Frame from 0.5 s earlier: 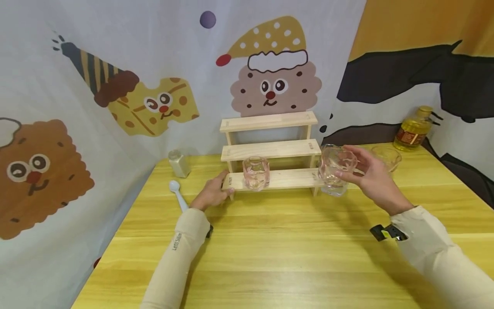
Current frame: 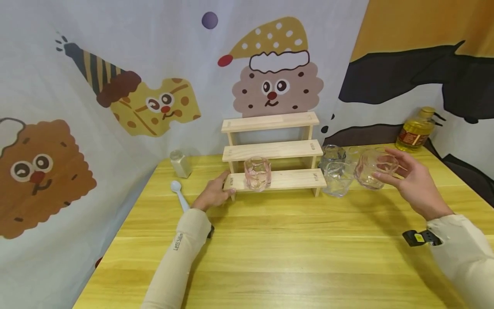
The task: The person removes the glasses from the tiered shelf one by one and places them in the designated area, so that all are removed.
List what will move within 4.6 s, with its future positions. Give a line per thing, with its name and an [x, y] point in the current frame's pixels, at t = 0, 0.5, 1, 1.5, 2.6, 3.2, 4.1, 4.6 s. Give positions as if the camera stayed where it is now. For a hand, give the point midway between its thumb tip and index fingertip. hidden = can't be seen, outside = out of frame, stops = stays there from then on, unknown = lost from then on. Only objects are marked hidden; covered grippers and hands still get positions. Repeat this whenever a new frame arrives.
pink drinking glass: [374, 169] [374, 179] [369, 183] stops
pink drinking glass: [258, 173] [258, 173] [258, 173] [258, 173] [258, 173] [258, 173] [259, 176] [278, 182]
right hand: [381, 159] [379, 171] [372, 176] [372, 174] [302, 174] [261, 169] [257, 168] [277, 176]

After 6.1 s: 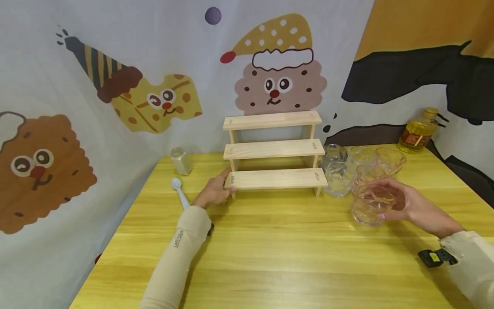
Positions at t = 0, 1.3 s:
pink drinking glass: [372, 205] [405, 189]
right hand: [374, 201] [403, 183]

